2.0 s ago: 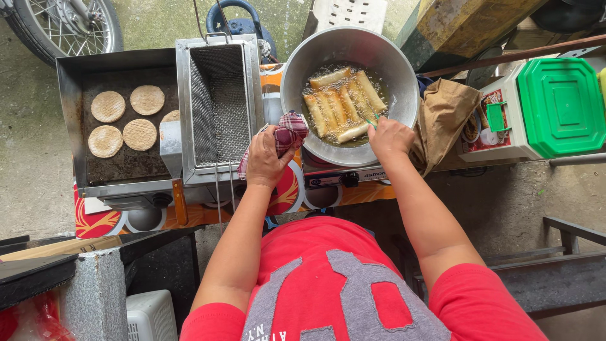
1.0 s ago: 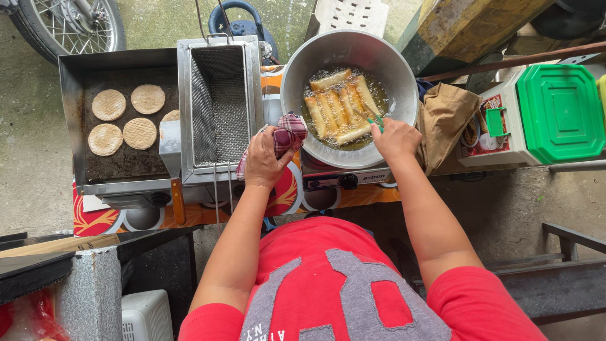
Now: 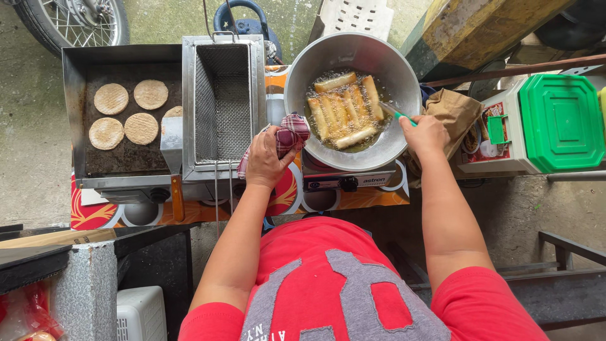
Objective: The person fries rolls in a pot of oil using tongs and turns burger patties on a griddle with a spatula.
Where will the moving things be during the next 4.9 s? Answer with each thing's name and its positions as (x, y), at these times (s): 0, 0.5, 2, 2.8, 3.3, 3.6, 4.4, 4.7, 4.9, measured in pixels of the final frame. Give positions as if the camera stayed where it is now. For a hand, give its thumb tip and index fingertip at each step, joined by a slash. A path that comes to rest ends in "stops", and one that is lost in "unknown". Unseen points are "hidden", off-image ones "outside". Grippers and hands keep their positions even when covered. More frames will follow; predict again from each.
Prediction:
green-handled metal tongs: (396, 114) (388, 112) (366, 124) (353, 134) (348, 129) (359, 127) (344, 132) (342, 132) (347, 134)
right hand: (401, 118)/(410, 120) (386, 120)/(399, 125) (377, 131)/(384, 132) (354, 140)/(364, 142) (353, 134)/(361, 139) (365, 132)/(375, 136) (343, 138)/(355, 141) (341, 138)/(352, 146) (354, 137)/(362, 145)

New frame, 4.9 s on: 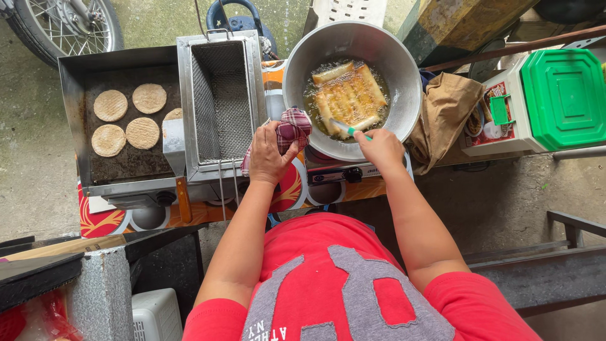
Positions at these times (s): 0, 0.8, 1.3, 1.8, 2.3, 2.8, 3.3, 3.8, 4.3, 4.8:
green-handled metal tongs: (348, 130) (361, 87) (341, 80) (354, 86) (359, 66) (391, 111) (395, 131) (395, 131) (403, 132) (389, 123)
fried spring roll: (333, 73) (333, 73) (328, 84) (335, 96) (330, 81) stops
fried spring roll: (363, 124) (363, 124) (363, 124) (363, 124) (363, 124) (363, 124) (364, 140) (364, 136) (359, 134) (359, 134)
right hand: (355, 133)/(364, 141) (363, 101)/(373, 89) (357, 83)/(355, 85) (360, 90)/(362, 91) (366, 80)/(375, 72) (401, 123)/(398, 107) (408, 134)/(412, 126) (404, 138)/(405, 121) (403, 141)/(408, 124) (388, 128)/(399, 126)

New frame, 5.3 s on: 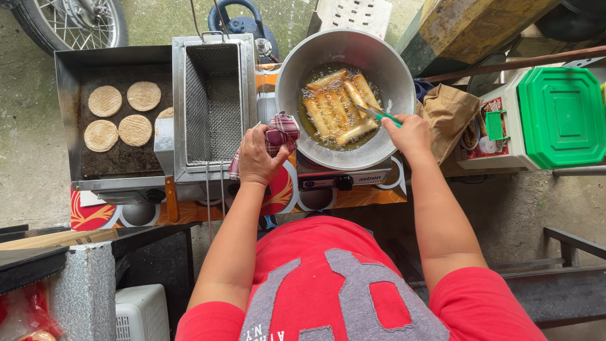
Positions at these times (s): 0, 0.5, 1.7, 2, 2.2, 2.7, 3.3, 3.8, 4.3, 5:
green-handled metal tongs: (378, 115) (373, 118) (362, 124) (365, 126) (364, 121) (373, 122) (363, 125) (355, 128) stops
right hand: (383, 120)/(391, 122) (382, 125)/(389, 130) (365, 131)/(377, 135) (364, 130)/(377, 132) (371, 127)/(379, 127) (380, 126)/(391, 130) (364, 132)/(373, 137) (361, 134)/(369, 136) (366, 134)/(374, 134) (356, 136)/(367, 135)

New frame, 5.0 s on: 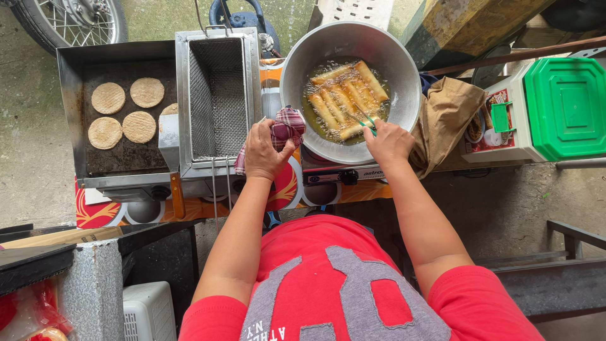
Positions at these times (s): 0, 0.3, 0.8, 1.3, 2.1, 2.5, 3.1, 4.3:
green-handled metal tongs: (365, 121) (356, 128) (351, 127) (355, 130) (341, 130) (341, 133) (360, 116) (387, 101)
right hand: (366, 128)/(377, 127) (357, 134)/(368, 136) (362, 131)/(367, 138) (354, 136)/(367, 141) (349, 133)/(358, 136) (342, 139)/(356, 142) (367, 128)/(376, 138) (386, 107)/(397, 109)

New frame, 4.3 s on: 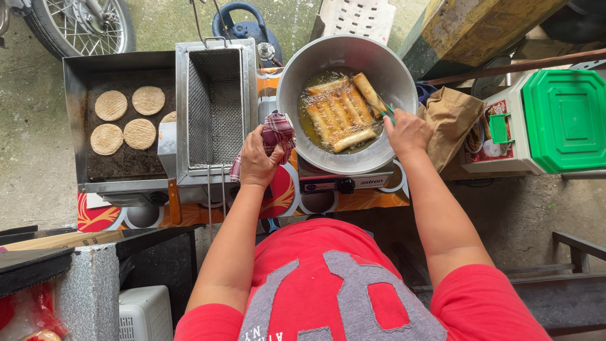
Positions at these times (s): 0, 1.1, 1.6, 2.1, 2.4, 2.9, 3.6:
green-handled metal tongs: (386, 111) (383, 114) (365, 128) (354, 129) (352, 130) (352, 125) (339, 137)
fried spring roll: (369, 94) (367, 97) (344, 113) (338, 114) stops
right hand: (385, 117)/(397, 119) (381, 120)/(392, 123) (373, 135)/(378, 140) (356, 135)/(365, 138) (353, 135)/(362, 136) (356, 131)/(363, 133) (343, 145)/(355, 150)

